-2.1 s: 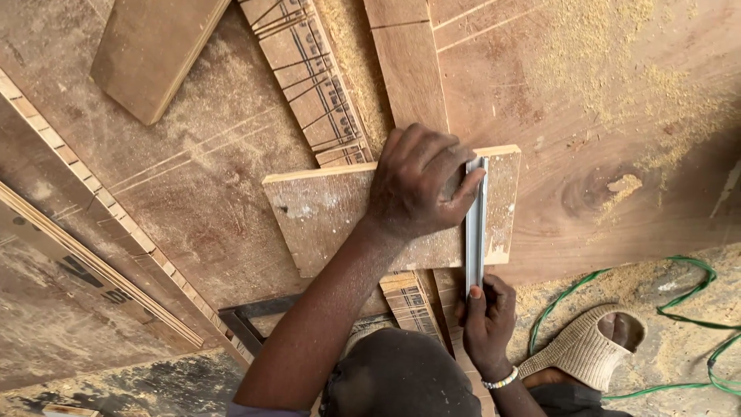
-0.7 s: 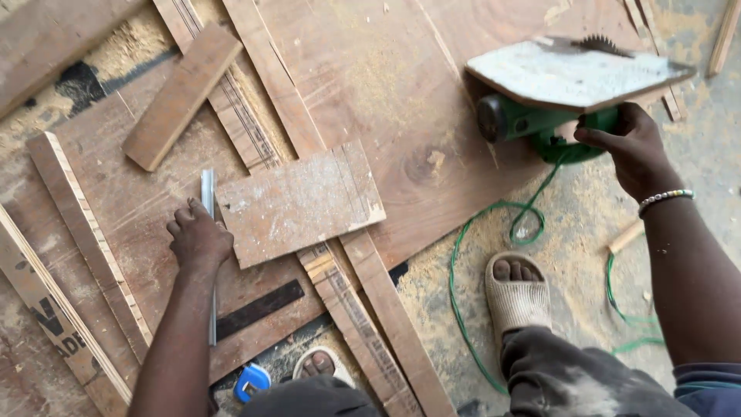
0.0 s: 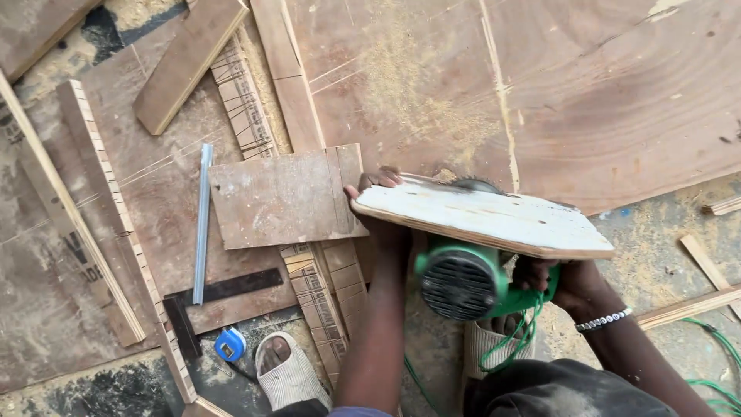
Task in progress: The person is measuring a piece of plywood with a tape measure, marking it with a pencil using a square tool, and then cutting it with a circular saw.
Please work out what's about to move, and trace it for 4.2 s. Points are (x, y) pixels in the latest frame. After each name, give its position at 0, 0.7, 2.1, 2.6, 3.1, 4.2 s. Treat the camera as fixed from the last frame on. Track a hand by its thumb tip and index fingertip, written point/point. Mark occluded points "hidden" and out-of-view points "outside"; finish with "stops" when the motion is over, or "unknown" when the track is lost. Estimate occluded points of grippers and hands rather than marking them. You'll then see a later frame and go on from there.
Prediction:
silver aluminium channel strip: (203, 224) (203, 224) (219, 204) (386, 120) (497, 181) (506, 177)
green circular saw with white wooden base plate: (477, 243) (498, 241) hidden (528, 249) (522, 254) (524, 213)
left hand: (353, 186)/(391, 183) (402, 199)/(407, 199) (219, 256)/(194, 250) (313, 177)/(318, 185) (439, 196)/(448, 188) (433, 189)/(450, 186)
right hand: (548, 239)/(533, 252) (598, 250)/(573, 239) unknown

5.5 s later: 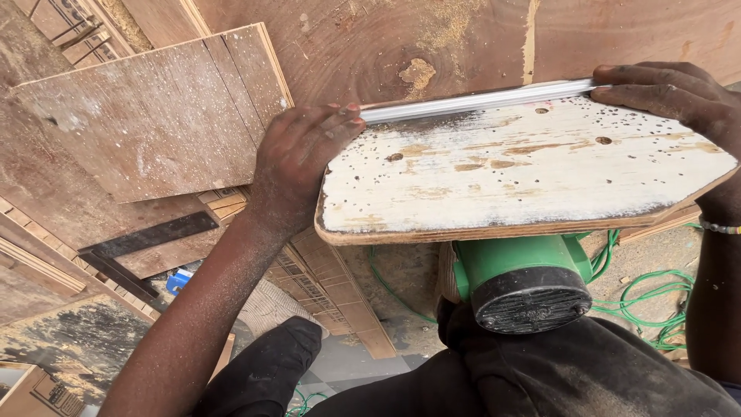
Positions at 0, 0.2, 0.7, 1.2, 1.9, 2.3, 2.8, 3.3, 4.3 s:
silver aluminium channel strip: (477, 101) (477, 98) (473, 103) (495, 103) (527, 28) (431, 70) (411, 112) (244, 159) (427, 141)
green circular saw with white wooden base plate: (515, 208) (517, 207) (513, 212) (514, 193) (531, 200) (501, 154) (452, 201) (342, 250) (452, 219)
left hand: (361, 160)/(360, 121) (360, 156)/(361, 115) (359, 149)/(359, 116) (335, 172)/(371, 124) (406, 118)/(407, 89) (357, 215)/(353, 145) (388, 251)/(349, 192) (201, 274)/(225, 204) (346, 253)/(337, 167)
right hand: (600, 139)/(601, 87) (599, 136)/(607, 87) (600, 131)/(599, 84) (634, 158)/(600, 164) (514, 272)/(550, 234) (476, 240)/(490, 241) (405, 296)/(413, 274) (291, 345)/(272, 309) (353, 285)/(357, 247)

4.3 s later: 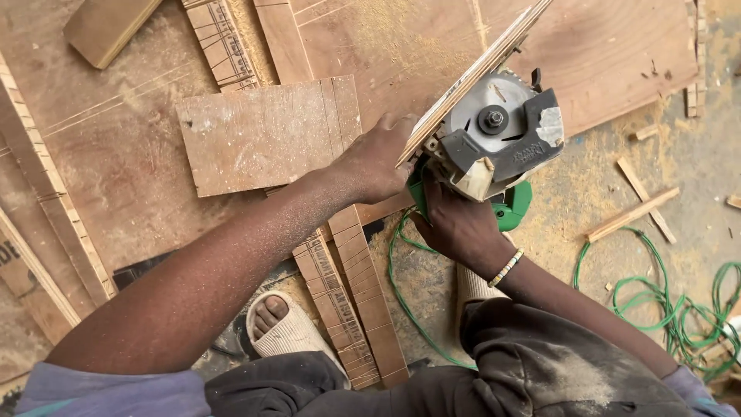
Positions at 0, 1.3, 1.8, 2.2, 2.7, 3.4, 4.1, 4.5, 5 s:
silver aluminium channel strip: (469, 76) (484, 101) (494, 103) (480, 98) (475, 93) (481, 79) (472, 92) (475, 84) (481, 91)
green circular saw with white wooden base plate: (484, 125) (501, 126) (497, 122) (496, 128) (495, 124) (479, 118) (478, 117) (478, 115) (483, 126)
left hand: (415, 171)/(411, 118) (440, 194)/(423, 151) (434, 162)/(442, 156) (435, 169)/(443, 155) (421, 160)/(430, 145) (417, 158)/(423, 142) (431, 158)/(426, 137) (431, 160)/(426, 139) (431, 165)/(423, 139)
right hand: (412, 218)/(425, 163) (591, 61)/(579, 13) (575, 66)/(556, 45) (567, 78)/(564, 43) (548, 79)/(539, 58) (524, 66)/(515, 34) (526, 69)/(514, 33) (518, 64)/(511, 39) (538, 70)/(529, 48)

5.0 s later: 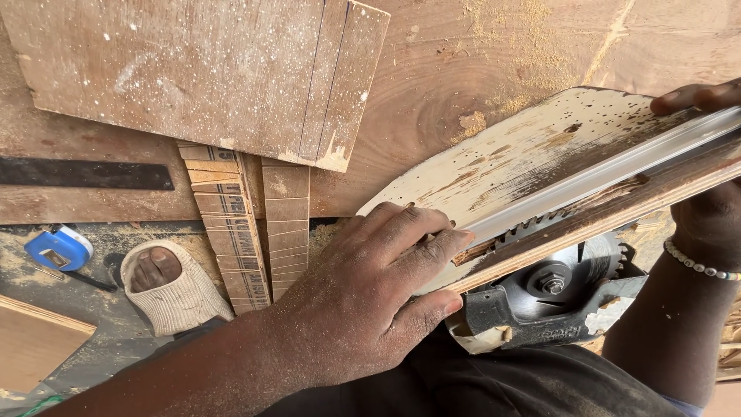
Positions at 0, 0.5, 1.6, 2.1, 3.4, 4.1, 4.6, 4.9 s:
silver aluminium channel strip: (585, 183) (582, 187) (586, 183) (580, 185) (586, 190) (607, 182) (584, 187) (586, 194)
left hand: (457, 311)/(465, 240) (458, 316)/(465, 242) (447, 310)/(455, 237) (443, 316)/(457, 236) (436, 317)/(462, 238) (438, 305)/(464, 233) (421, 308)/(452, 233) (423, 300)/(453, 235)
right hand: (667, 169)/(683, 120) (683, 178)/(695, 112) (718, 254)/(656, 239) (697, 278)/(657, 245) (694, 240)/(650, 240) (727, 339)/(631, 267) (665, 307)/(656, 277) (657, 314)/(627, 292)

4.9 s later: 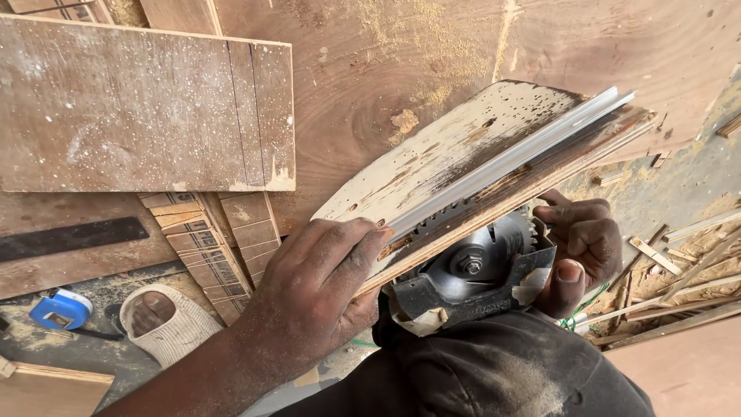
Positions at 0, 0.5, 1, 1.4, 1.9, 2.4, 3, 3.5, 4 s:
silver aluminium channel strip: (492, 169) (481, 166) (485, 167) (464, 179) (420, 203) (410, 209) (440, 193) (437, 199) (475, 170)
green circular saw with white wooden base plate: (475, 220) (462, 223) (465, 221) (463, 220) (455, 221) (459, 221) (460, 221) (460, 224) (468, 214)
left hand: (371, 295)/(380, 231) (376, 299)/(380, 232) (375, 294)/(372, 228) (380, 310)/(359, 247) (327, 339)/(334, 268) (286, 320)/(322, 267) (290, 307)/(349, 259) (351, 322)/(368, 259) (363, 283)/(391, 235)
right hand: (579, 266)/(565, 249) (648, 163)/(692, 93) (595, 131)/(594, 94) (600, 122)/(586, 96) (609, 124)/(586, 100) (617, 120)/(588, 109) (619, 127)/(589, 113) (610, 129)/(580, 103) (622, 129)/(598, 90)

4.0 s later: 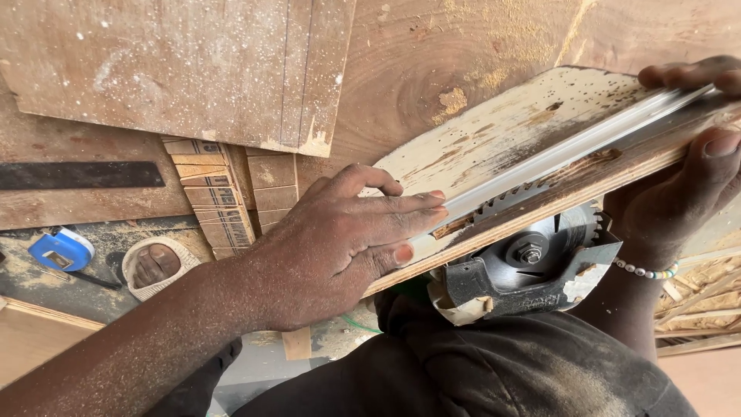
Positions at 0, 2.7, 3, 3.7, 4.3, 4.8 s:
silver aluminium channel strip: (546, 160) (619, 128) (613, 140) (574, 158) (375, 134) (451, 45)
green circular saw with white wooden base plate: (530, 206) hidden (520, 215) (526, 207) (518, 209) (513, 244)
left hand: (406, 263)/(441, 217) (683, 145)/(563, 204) (583, 126)/(489, 200) (382, 201)/(395, 169) (366, 133)/(369, 81) outside

